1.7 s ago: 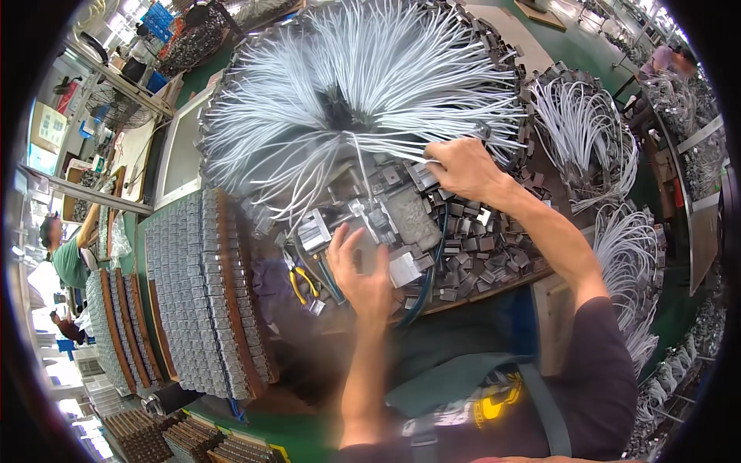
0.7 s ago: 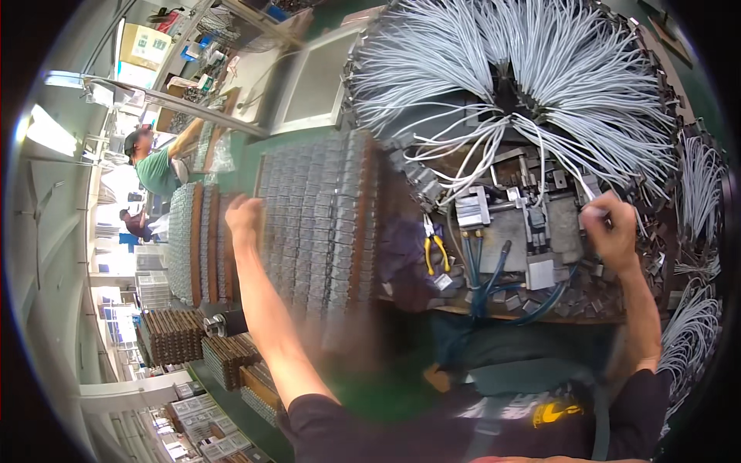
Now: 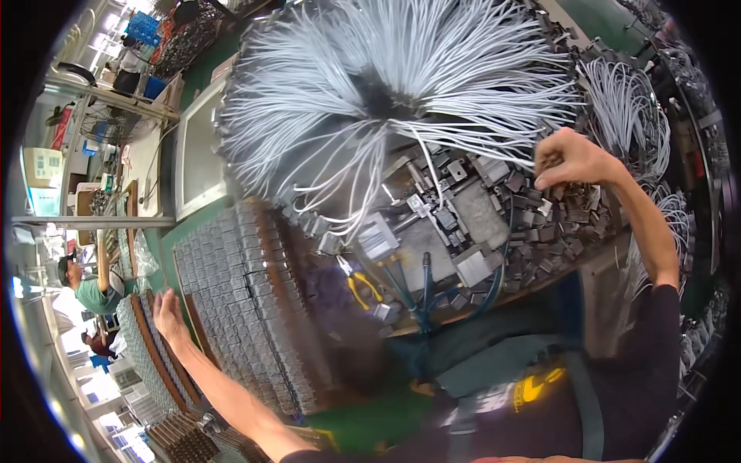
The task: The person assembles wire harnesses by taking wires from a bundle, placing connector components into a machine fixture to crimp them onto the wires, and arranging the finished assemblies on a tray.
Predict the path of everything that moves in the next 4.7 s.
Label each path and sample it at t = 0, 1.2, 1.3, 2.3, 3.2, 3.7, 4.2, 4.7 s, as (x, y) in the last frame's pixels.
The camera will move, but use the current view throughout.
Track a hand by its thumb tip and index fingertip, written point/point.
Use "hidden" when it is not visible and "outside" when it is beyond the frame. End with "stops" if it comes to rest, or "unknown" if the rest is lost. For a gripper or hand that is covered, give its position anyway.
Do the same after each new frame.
white cable with metal end: (475, 147) (457, 162) (457, 165) (454, 170) (455, 166) (452, 149) (441, 142) (448, 166)
small gray connector block: (166, 294) (439, 256) (440, 259) (436, 265) (442, 256) (448, 219) (448, 210) hidden
left hand: (171, 288)/(168, 283) (455, 278)/(443, 240) (456, 281)/(445, 243) (441, 281)/(420, 254) (449, 258)/(435, 251) (423, 228)/(399, 220) (240, 261)/(228, 256) (182, 289)/(186, 287)
right hand: (545, 188)/(543, 178) (467, 265)/(460, 242) (465, 265)/(459, 243) (439, 250)/(446, 250) (444, 245)/(448, 237) (456, 233)/(449, 199) (457, 223)/(453, 193) (545, 142)/(549, 140)

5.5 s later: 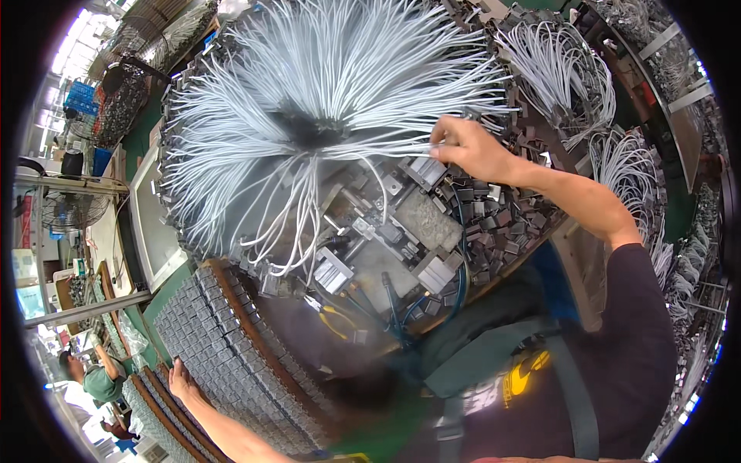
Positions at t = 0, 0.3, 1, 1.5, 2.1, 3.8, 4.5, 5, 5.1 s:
white cable with metal end: (381, 185) (381, 185) (376, 174) (319, 184) hidden hidden hidden hidden hidden
white cable with metal end: (388, 147) (401, 191) (406, 191) (397, 187) (374, 194) (364, 187) (371, 183) (365, 164) (364, 167)
small gray connector block: hidden (152, 361) (390, 236) (311, 234) (400, 277) (402, 282) (405, 260) (405, 230) (404, 233)
left hand: (175, 357)/(173, 356) (155, 362)/(150, 360) (400, 248)/(380, 214) (329, 255)/(317, 215) (410, 293)/(392, 259) (410, 289)/(387, 273) (411, 261)/(394, 254) (380, 260)/(361, 252) (375, 268)/(356, 261)
right hand: (438, 150)/(441, 151) (454, 242)/(443, 225) (472, 220)/(477, 211) (459, 240)/(456, 228) (447, 265)/(439, 251) (396, 261)/(403, 251) (403, 256)/(409, 236) (417, 242)/(402, 211) (417, 242)/(405, 212)

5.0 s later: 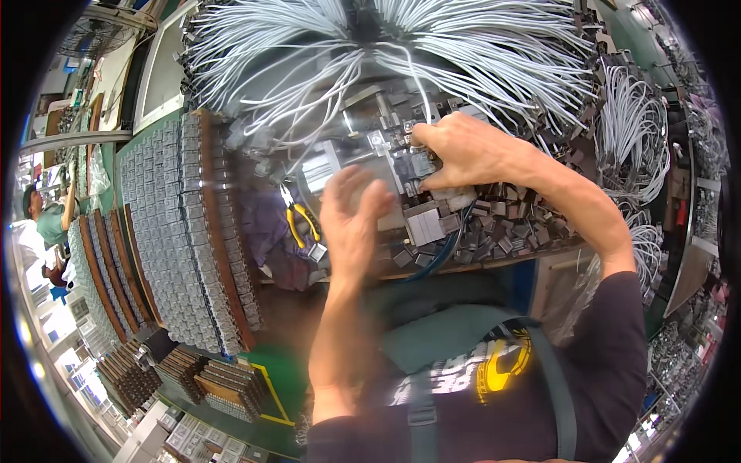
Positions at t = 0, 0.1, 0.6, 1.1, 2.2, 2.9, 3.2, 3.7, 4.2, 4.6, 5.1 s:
white cable with metal end: (416, 78) (413, 81) (404, 79) (400, 82) (395, 86) (395, 86) (395, 86) (395, 86) hidden hidden hidden
white cable with metal end: hidden hidden hidden hidden (452, 74) (383, 77) (419, 83) (432, 69) (473, 71) (428, 76) (421, 84)
small gray connector block: hidden hidden hidden hidden hidden hidden (140, 205) (214, 114) (367, 147) (384, 182) (386, 194)
left hand: (379, 182)/(361, 166) (369, 188)/(352, 172) (361, 196)/(348, 179) (370, 198)/(356, 182) (316, 192)/(304, 167) (129, 208)/(131, 206) (137, 199)/(140, 198) (228, 131)/(212, 84) (375, 171)/(375, 132) (382, 205)/(378, 165) (403, 213)/(392, 170)
right hand: (424, 184)/(425, 146) (425, 184)/(427, 148) (416, 181)/(422, 150) (415, 183)/(418, 151) (497, 100)/(503, 95) (434, 184)/(441, 158) (488, 193)/(484, 164) (499, 175)/(453, 162) (490, 181)/(459, 165) (410, 192)/(410, 160) (409, 196)/(398, 170)

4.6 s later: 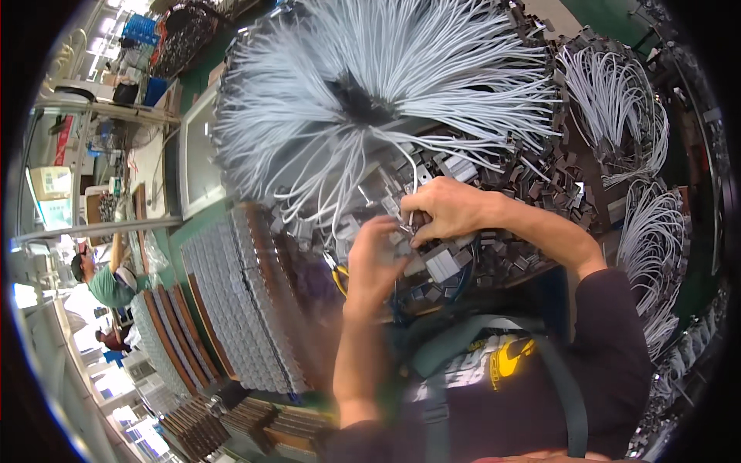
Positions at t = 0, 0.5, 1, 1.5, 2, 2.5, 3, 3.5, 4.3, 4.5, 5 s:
white cable with metal end: (404, 153) (401, 160) (405, 162) (402, 158) (398, 154) (402, 165) (402, 165) (402, 165) (398, 147) (345, 163) hidden
white cable with metal end: hidden hidden hidden hidden hidden (438, 137) (415, 140) (421, 170) (431, 168) (420, 171) (424, 176)
small gray connector block: (398, 240) (402, 248) (408, 246) (408, 226) hidden hidden hidden hidden hidden hidden hidden
small gray connector block: hidden hidden hidden hidden hidden hidden (195, 274) (189, 246) (398, 180) (322, 150) (414, 254)
left hand: (402, 257)/(390, 228) (418, 261)/(404, 228) (417, 260)/(399, 240) (413, 227)/(399, 220) (338, 236)/(331, 221) (191, 272)/(189, 269) (194, 272)/(195, 269) (195, 253)/(180, 237) (400, 200)/(397, 161) (329, 169)/(324, 137) (423, 273)/(410, 231)
right hand: (418, 243)/(413, 219) (419, 247)/(407, 228) (410, 228)/(412, 227) (416, 249)/(415, 216) (425, 230)/(417, 203) (492, 144)/(493, 133) (447, 149)/(459, 160) (471, 236)/(452, 225) (497, 231)/(484, 216) (496, 233)/(480, 221) (497, 225)/(483, 215)

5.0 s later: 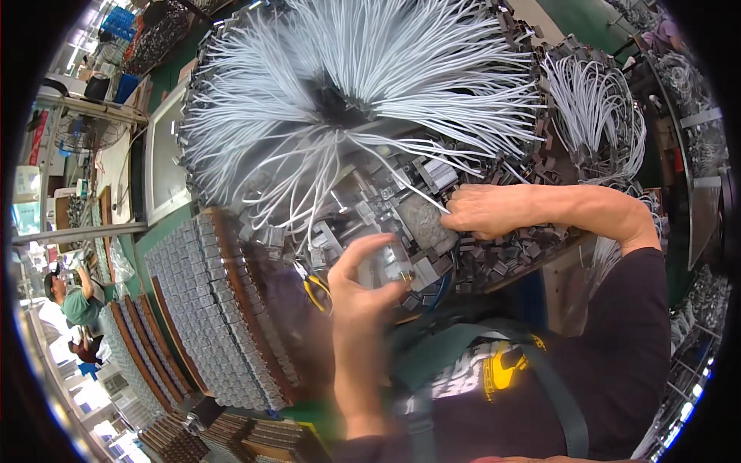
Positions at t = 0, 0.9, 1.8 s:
small gray connector block: (394, 263) (390, 286) hidden
left hand: (404, 283)/(389, 239) (405, 302)/(387, 269) (425, 288)/(420, 253)
right hand: (477, 230)/(462, 221) (475, 230)/(457, 226) (470, 252)/(438, 236)

